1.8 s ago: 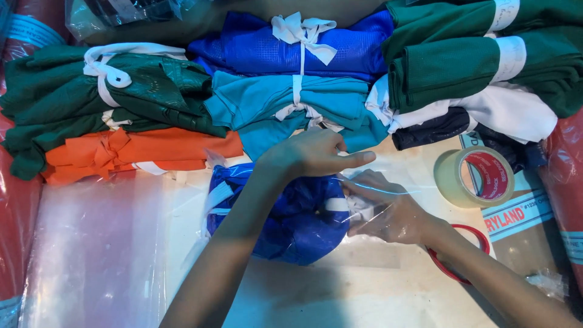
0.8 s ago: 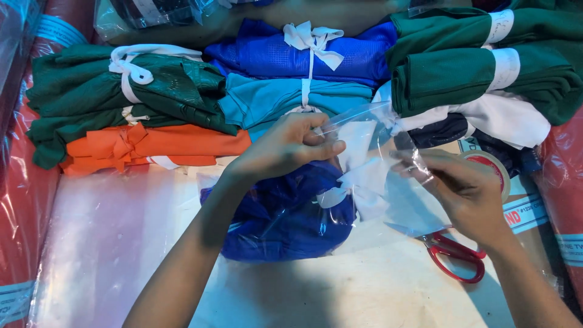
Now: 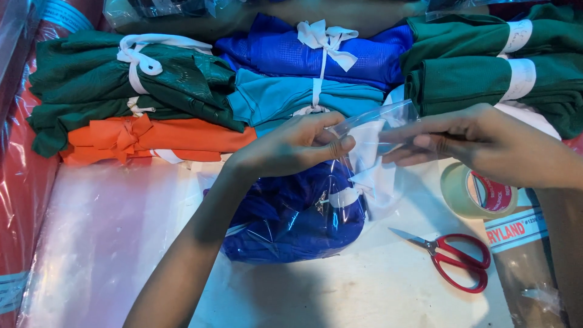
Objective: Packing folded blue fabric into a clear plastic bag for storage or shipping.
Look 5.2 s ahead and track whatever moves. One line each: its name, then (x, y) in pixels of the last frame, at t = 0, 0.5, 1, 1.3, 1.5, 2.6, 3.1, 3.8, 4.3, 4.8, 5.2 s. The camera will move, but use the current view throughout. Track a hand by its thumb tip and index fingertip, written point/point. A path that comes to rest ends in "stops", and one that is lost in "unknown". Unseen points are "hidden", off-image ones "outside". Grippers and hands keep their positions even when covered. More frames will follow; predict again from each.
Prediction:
folded blue fabric bundle: (290, 214) (292, 217) (290, 212) (294, 226) (294, 224) (345, 237) (345, 234) (345, 234) (343, 235) (340, 236) (329, 221)
clear plastic bag: (312, 196) (313, 199) (310, 185) (312, 199) (310, 195) (344, 205) (346, 203) (346, 213) (342, 206) (338, 205) (328, 200)
left hand: (352, 147)/(350, 137) (363, 152)/(347, 166) (331, 121)/(333, 139) (319, 130)/(326, 146) (312, 125)/(318, 143) (295, 151)/(305, 152) (314, 140)/(323, 136) (302, 141)/(300, 115) (320, 181)/(321, 137) (271, 153)/(305, 132) (261, 129)/(303, 116)
right hand: (414, 147)/(375, 139) (385, 163)/(351, 144) (433, 103)/(367, 106) (410, 105)/(360, 114) (404, 114)/(358, 114) (385, 134)/(376, 146) (372, 135)/(367, 131) (377, 135)/(380, 130) (414, 115)/(429, 50) (372, 150)/(371, 104) (327, 84)/(340, 109)

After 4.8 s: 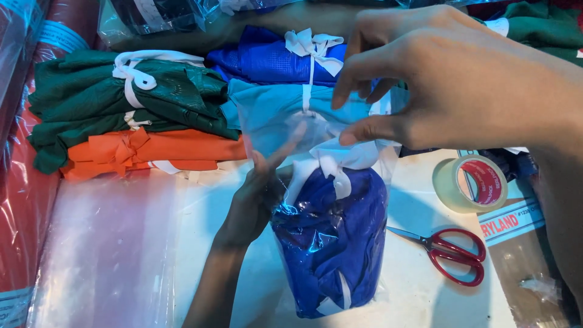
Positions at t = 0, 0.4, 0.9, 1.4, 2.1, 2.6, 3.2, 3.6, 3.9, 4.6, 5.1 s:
folded blue fabric bundle: (330, 235) (319, 221) (323, 223) (321, 230) (317, 236) (316, 235) (328, 249) (331, 250) (331, 246) (329, 239) (331, 241)
clear plastic bag: (326, 205) (317, 201) (320, 198) (318, 206) (315, 212) (314, 208) (326, 220) (328, 223) (328, 225) (326, 217) (329, 222)
left hand: (259, 159)/(293, 137) (250, 136)/(292, 122) (259, 146)/(280, 148) (252, 139)/(289, 130) (246, 135)/(291, 131) (273, 149)/(296, 132) (280, 154)/(297, 144) (289, 166)/(296, 159) (286, 165)/(295, 152) (278, 158)/(288, 159) (294, 167)/(294, 154)
right hand: (351, 151)/(348, 108) (309, 91)/(324, 114) (325, 148)/(317, 136) (313, 157)/(287, 146) (317, 171)/(300, 163) (319, 135)/(321, 91) (352, 152)/(352, 150) (339, 163)/(347, 156) (349, 157)/(349, 147) (357, 162)/(355, 151) (350, 163)/(348, 153)

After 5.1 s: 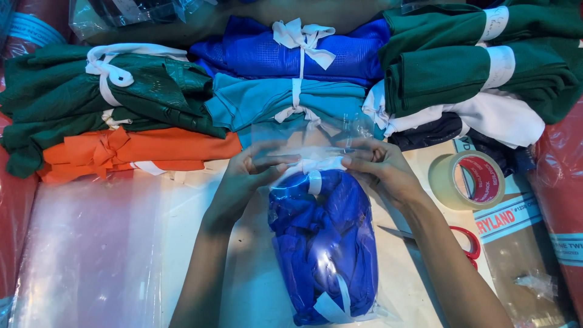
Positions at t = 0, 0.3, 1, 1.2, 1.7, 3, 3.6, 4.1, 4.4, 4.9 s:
folded blue fabric bundle: (323, 243) (323, 246) (325, 248) (326, 249) (325, 254) (315, 260) (320, 260) (323, 260) stops
clear plastic bag: (322, 223) (323, 240) (325, 245) (326, 246) (325, 250) (315, 255) (320, 256) (324, 255) stops
red-handled scissors: (437, 243) (437, 243) (437, 243) (437, 243) (437, 243) (415, 200) (432, 210) stops
left hand: (283, 167)/(283, 152) (268, 176)/(286, 165) (279, 178)/(274, 192) (285, 192)/(265, 188) (291, 208)/(302, 183) (280, 205)/(296, 210) (286, 212)/(303, 195) (286, 191)/(289, 180) (284, 207)/(285, 180) (272, 189)/(275, 186)
right hand: (342, 161)/(341, 150) (351, 167)/(342, 160) (386, 142)/(358, 174) (356, 174)/(356, 164) (370, 186)/(358, 146) (405, 209)/(406, 198) (393, 166)/(358, 159) (371, 190)/(365, 165) (364, 173)/(356, 180) (374, 169)/(355, 179)

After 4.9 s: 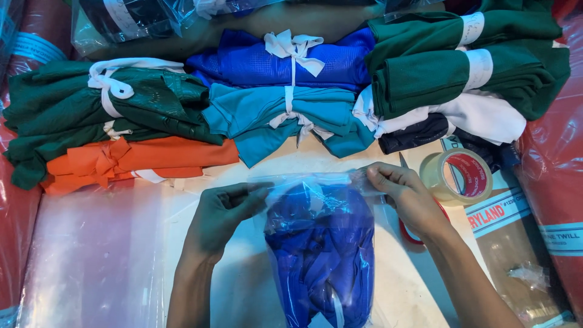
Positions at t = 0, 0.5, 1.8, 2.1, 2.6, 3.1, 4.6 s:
folded blue fabric bundle: (321, 255) (323, 252) (324, 253) (321, 254) (322, 255) (319, 258) (318, 235)
clear plastic bag: (321, 250) (323, 248) (321, 248) (321, 249) (322, 250) (319, 253) (318, 231)
left hand: (268, 188)/(271, 186) (268, 189)/(270, 174) (291, 215)/(263, 194) (299, 214)/(267, 188) (303, 222)/(269, 192) (298, 227)/(276, 206) (290, 200)/(278, 178)
right hand: (364, 166)/(347, 177) (354, 210)/(354, 160) (354, 219)/(348, 186) (359, 220)/(354, 184) (341, 215)/(348, 196) (372, 213)/(360, 197) (343, 200)/(340, 182)

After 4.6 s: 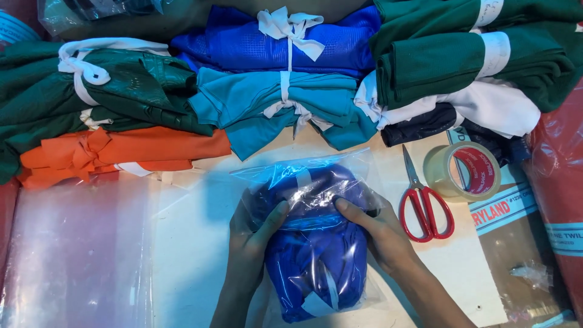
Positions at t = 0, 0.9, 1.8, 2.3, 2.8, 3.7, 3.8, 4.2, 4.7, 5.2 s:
folded blue fabric bundle: (314, 240) (330, 235) (317, 223) (326, 213) (323, 213) (317, 212) (317, 211) (317, 211) (318, 213) (320, 215)
clear plastic bag: (314, 235) (332, 231) (314, 223) (326, 216) (323, 215) (317, 212) (317, 211) (317, 211) (317, 214) (320, 215)
left hand: (284, 204)/(271, 176) (267, 211)/(228, 181) (280, 223)/(297, 179) (285, 196)/(248, 183) (316, 200)/(272, 162) (323, 218)/(306, 181) (320, 219)/(305, 181) (319, 219)/(302, 181) (284, 222)/(246, 203) (306, 243)/(254, 215)
right hand: (342, 203)/(338, 180) (356, 204)/(369, 168) (364, 207)/(370, 154) (356, 187)/(372, 157) (352, 198)/(363, 156) (326, 218)/(331, 175) (326, 219)/(331, 175) (326, 219)/(332, 176) (364, 224)/(382, 196) (349, 243)/(373, 216)

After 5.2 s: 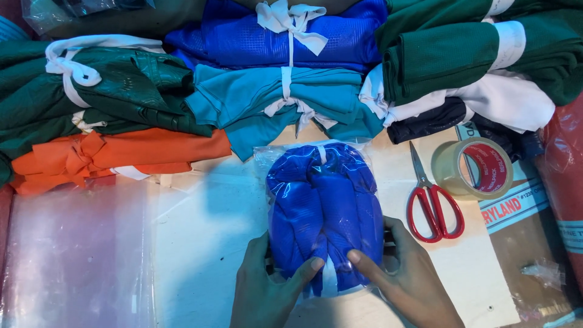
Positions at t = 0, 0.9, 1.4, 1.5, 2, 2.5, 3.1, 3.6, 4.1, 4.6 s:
folded blue fabric bundle: (325, 219) (324, 219) (325, 222) (325, 222) (326, 221) (325, 241) (335, 254) (333, 256) (304, 238) (309, 232)
clear plastic bag: (325, 219) (324, 219) (325, 224) (325, 224) (326, 222) (325, 236) (335, 247) (333, 251) (302, 231) (309, 221)
left hand: (311, 250)/(256, 219) (312, 261)/(241, 217) (276, 224)/(236, 186) (256, 187)/(230, 162) (277, 155)/(258, 152) (252, 169)/(260, 163) (279, 195)/(269, 174) (270, 173)/(274, 151) (233, 168)/(242, 158) (244, 172)/(252, 145)
right hand: (356, 249)/(379, 218) (358, 250)/(389, 207) (388, 224)/(392, 186) (385, 194)/(392, 162) (368, 148)/(372, 140) (389, 157)/(392, 132) (426, 164)/(402, 147) (364, 212)/(376, 152) (344, 231)/(369, 171) (358, 205)/(364, 154)

